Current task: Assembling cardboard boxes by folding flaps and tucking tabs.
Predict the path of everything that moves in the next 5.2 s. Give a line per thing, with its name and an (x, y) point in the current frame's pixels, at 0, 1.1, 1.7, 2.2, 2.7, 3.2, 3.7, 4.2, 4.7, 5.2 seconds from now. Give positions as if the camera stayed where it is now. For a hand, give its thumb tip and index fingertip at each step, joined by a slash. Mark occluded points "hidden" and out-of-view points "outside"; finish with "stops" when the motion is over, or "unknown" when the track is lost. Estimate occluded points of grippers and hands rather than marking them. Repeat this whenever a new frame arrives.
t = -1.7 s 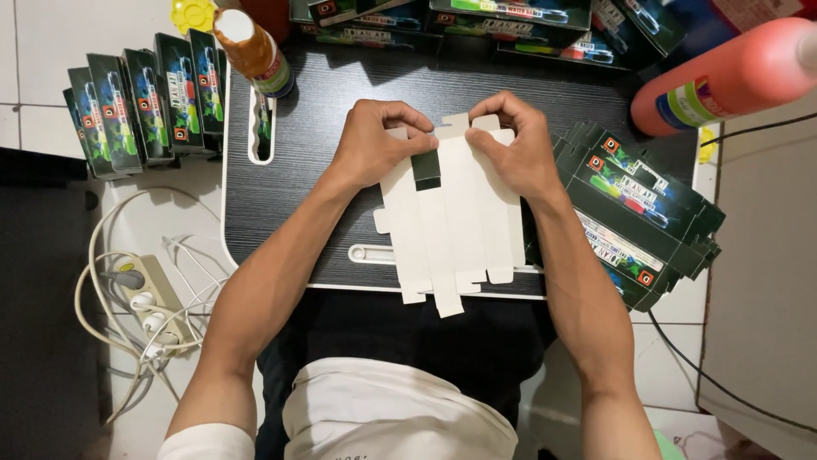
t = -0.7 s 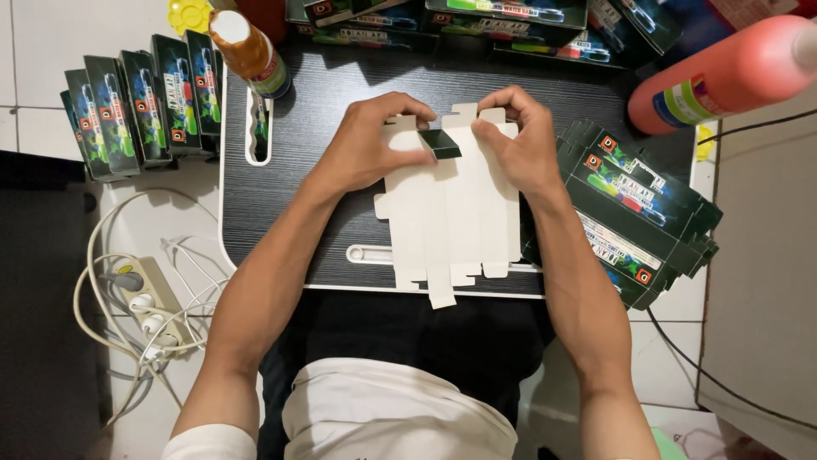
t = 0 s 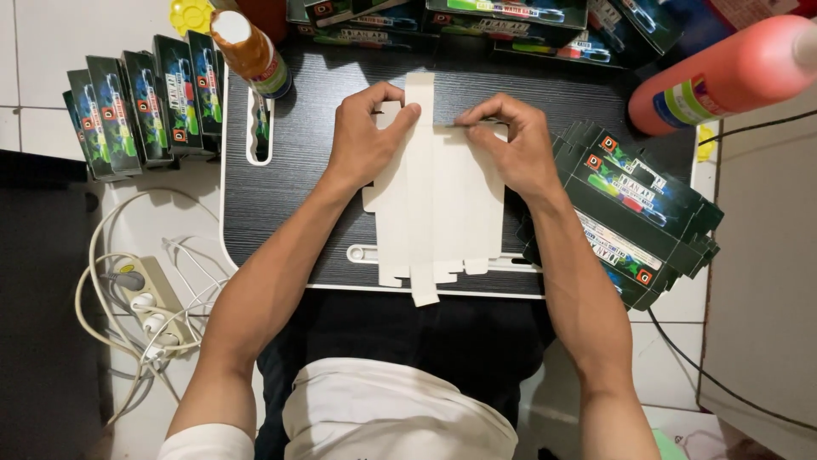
dark green printed cardboard box blank with white inside: (437, 194) (441, 213) (450, 211) (440, 212) (432, 214) (433, 213) (436, 165) (426, 212) (447, 155) (459, 125)
left hand: (415, 112)/(410, 111) (437, 137)/(427, 140) (434, 138)/(425, 137) (431, 134)/(430, 130) (434, 123)/(432, 106) (426, 120)/(420, 70) (416, 108)/(386, 57) (433, 159)/(437, 92) (312, 59)/(396, 41) (366, 75)/(372, 60)
right hand: (470, 132)/(466, 123) (458, 147)/(470, 128) (462, 136)/(468, 122) (462, 131)/(466, 122) (466, 143)/(470, 127) (458, 139)/(465, 128) (496, 106)/(503, 91) (525, 99)/(465, 116) (533, 96)/(537, 83) (652, 86)/(555, 67)

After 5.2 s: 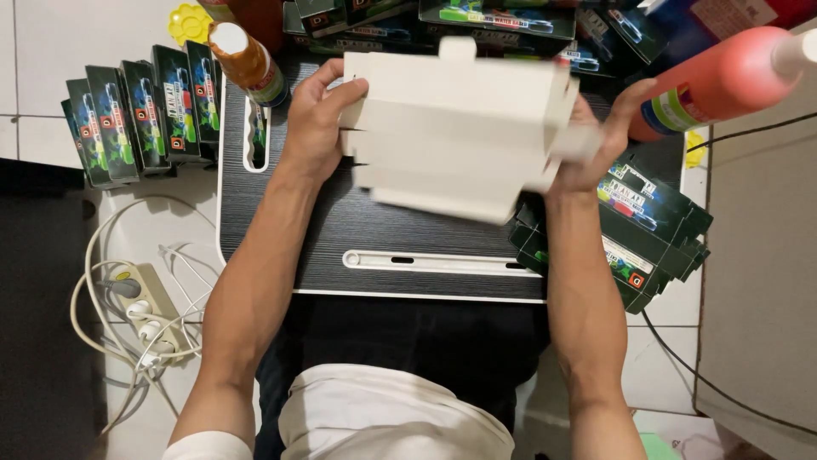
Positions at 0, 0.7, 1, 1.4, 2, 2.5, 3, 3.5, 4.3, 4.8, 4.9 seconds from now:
dark green printed cardboard box blank with white inside: (453, 134) (433, 220) (434, 221) (443, 223) (435, 219) (439, 223) (441, 220) (450, 205) (444, 206) (450, 207) (451, 208)
left hand: (360, 87)/(366, 72) (441, 151)/(436, 139) (433, 147)/(426, 141) (435, 150)/(430, 150) (432, 143)/(427, 142) (434, 146)/(427, 147) (438, 146)/(431, 147) (450, 134)/(447, 120) (448, 120)/(441, 135) (445, 174)/(449, 129) (444, 170)/(450, 130)
right hand: (640, 95)/(546, 77) (454, 157)/(453, 133) (453, 158)/(447, 139) (448, 145)/(449, 142) (453, 131)/(453, 131) (453, 132)/(453, 136) (458, 130)/(456, 137) (464, 118)/(465, 108) (473, 116)/(480, 114) stops

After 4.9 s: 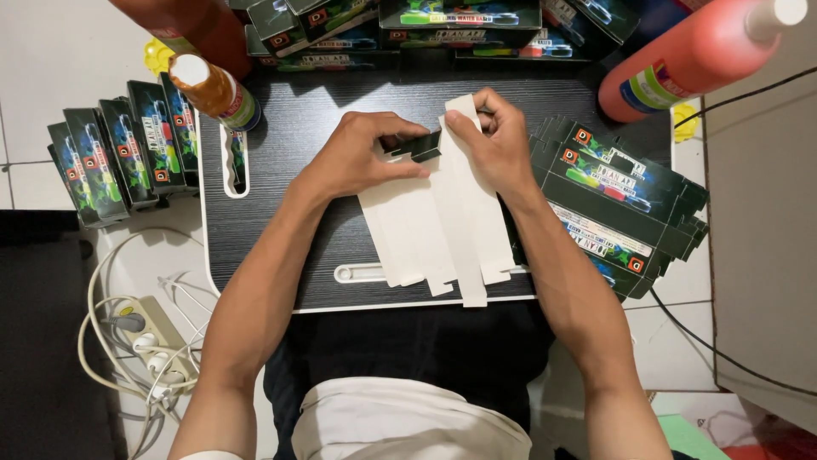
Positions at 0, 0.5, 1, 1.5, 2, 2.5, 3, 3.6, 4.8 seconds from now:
dark green printed cardboard box blank with white inside: (435, 211) (433, 215) (431, 219) (431, 220) (431, 220) (429, 205) (429, 207) (429, 204) (432, 192)
left hand: (423, 174)/(425, 134) (409, 156)/(417, 136) (416, 153)/(413, 152) (419, 154)/(412, 155) (419, 171)/(414, 150) (414, 137)/(411, 129) (412, 147)/(412, 133) (417, 142)/(411, 126) (398, 122)/(399, 111)
right hand: (449, 114)/(458, 115) (436, 137)/(452, 116) (427, 150)/(441, 125) (427, 149)/(432, 118) (429, 147)/(438, 119) (441, 130)/(457, 109) (437, 151)/(452, 114) (440, 144)/(455, 111) (457, 122)/(473, 101)

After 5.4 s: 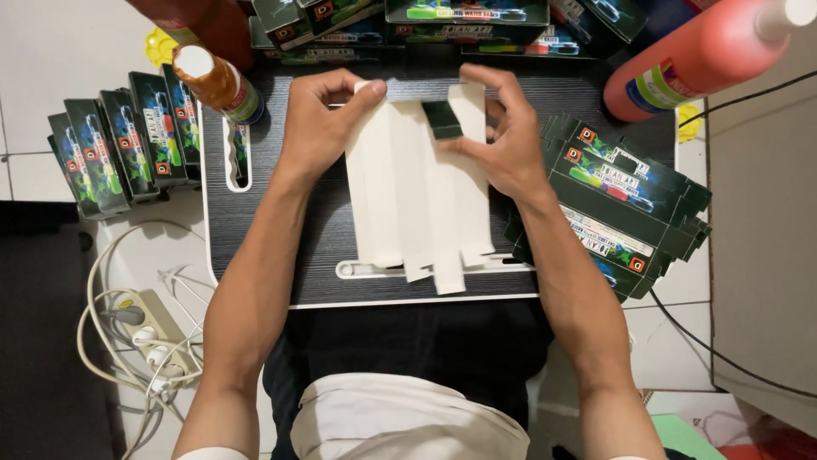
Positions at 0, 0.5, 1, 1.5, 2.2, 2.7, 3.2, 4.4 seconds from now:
dark green printed cardboard box blank with white inside: (419, 185) (456, 202) (452, 204) (446, 193) (429, 166) (442, 172) (439, 176) (431, 192)
left hand: (383, 91)/(381, 100) (440, 143)/(434, 66) (404, 116)/(397, 118) (412, 108)/(389, 120) (391, 113)/(390, 83) (391, 99)/(400, 102) (393, 115)/(385, 123) (404, 128)/(410, 96)
right hand: (439, 147)/(465, 71) (464, 111)/(481, 83) (453, 118)/(473, 113) (470, 154)/(454, 168) (484, 124)/(472, 107) (469, 126)/(472, 99) (469, 131)/(471, 106) (459, 128)/(462, 121)

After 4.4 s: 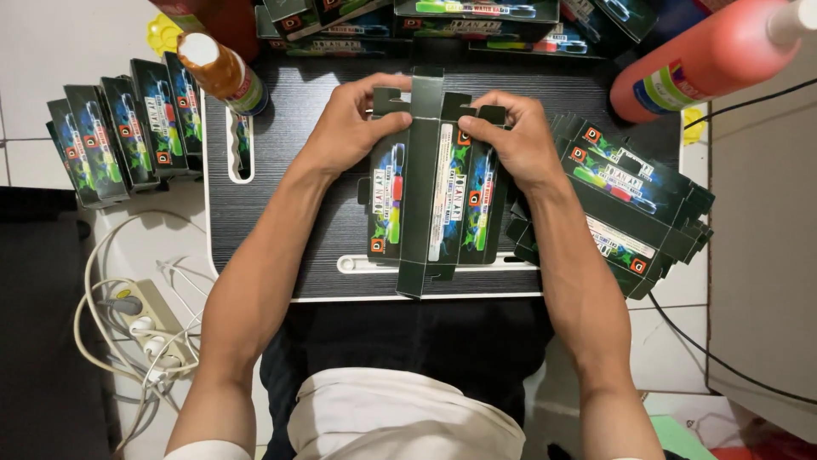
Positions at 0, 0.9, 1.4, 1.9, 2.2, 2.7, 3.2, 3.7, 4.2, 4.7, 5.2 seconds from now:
dark green printed cardboard box blank with white inside: (433, 189) (430, 201) (428, 197) (425, 204) (426, 202) (423, 203) (419, 202) (409, 189) (409, 179) (406, 181) (434, 105)
left hand: (408, 124)/(414, 91) (417, 130)/(406, 129) (418, 133)/(415, 121) (425, 142)/(419, 125) (419, 129)/(417, 112) (419, 139)/(407, 108) (420, 141)/(412, 120) (405, 122)/(392, 97) (397, 101)/(391, 68) (392, 93)/(396, 85) (373, 122)/(369, 89)
right hand: (462, 125)/(466, 118) (453, 132)/(456, 126) (453, 130)/(456, 124) (447, 136)/(451, 128) (449, 135)/(457, 120) (459, 140)/(447, 130) (444, 141)/(455, 115) (463, 112)/(466, 115) (469, 117)/(470, 97) (452, 132)/(454, 111) (612, 95)/(514, 65)

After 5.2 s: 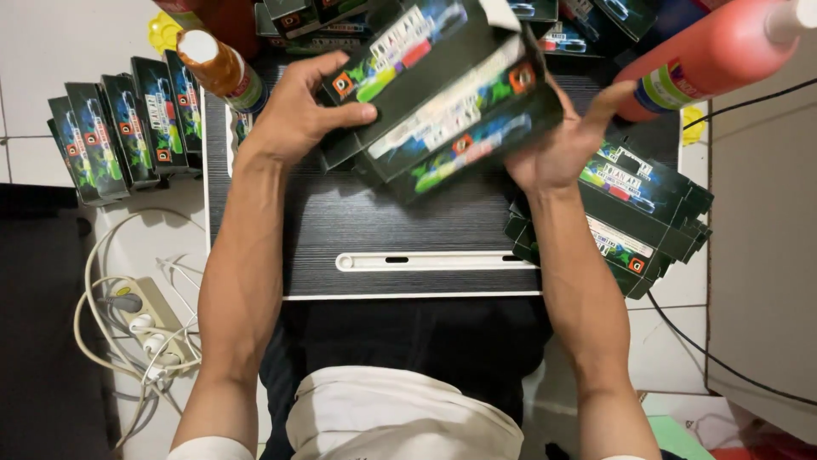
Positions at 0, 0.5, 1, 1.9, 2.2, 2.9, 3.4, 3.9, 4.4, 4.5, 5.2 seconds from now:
dark green printed cardboard box blank with white inside: (434, 102) (423, 207) (421, 204) (426, 204) (428, 196) (420, 204) (426, 204) (427, 197) (427, 196) (427, 203) (421, 208)
left hand: (372, 119)/(369, 85) (396, 157)/(393, 125) (420, 124)/(413, 111) (431, 137)/(423, 136) (418, 123)/(395, 50) (420, 128)/(412, 72) (417, 129)/(415, 87) (418, 125)/(414, 107) (432, 140)/(426, 116) (427, 135)/(416, 135) (425, 140)/(413, 144)
right hand: (612, 93)/(515, 62) (442, 164)/(428, 143) (437, 153)/(434, 135) (437, 134)/(439, 133) (456, 115)/(458, 115) (453, 137)/(446, 130) (446, 135)/(449, 125) (457, 113)/(456, 115) (464, 108)/(465, 112) (451, 128)/(453, 119) (435, 142)/(438, 138)

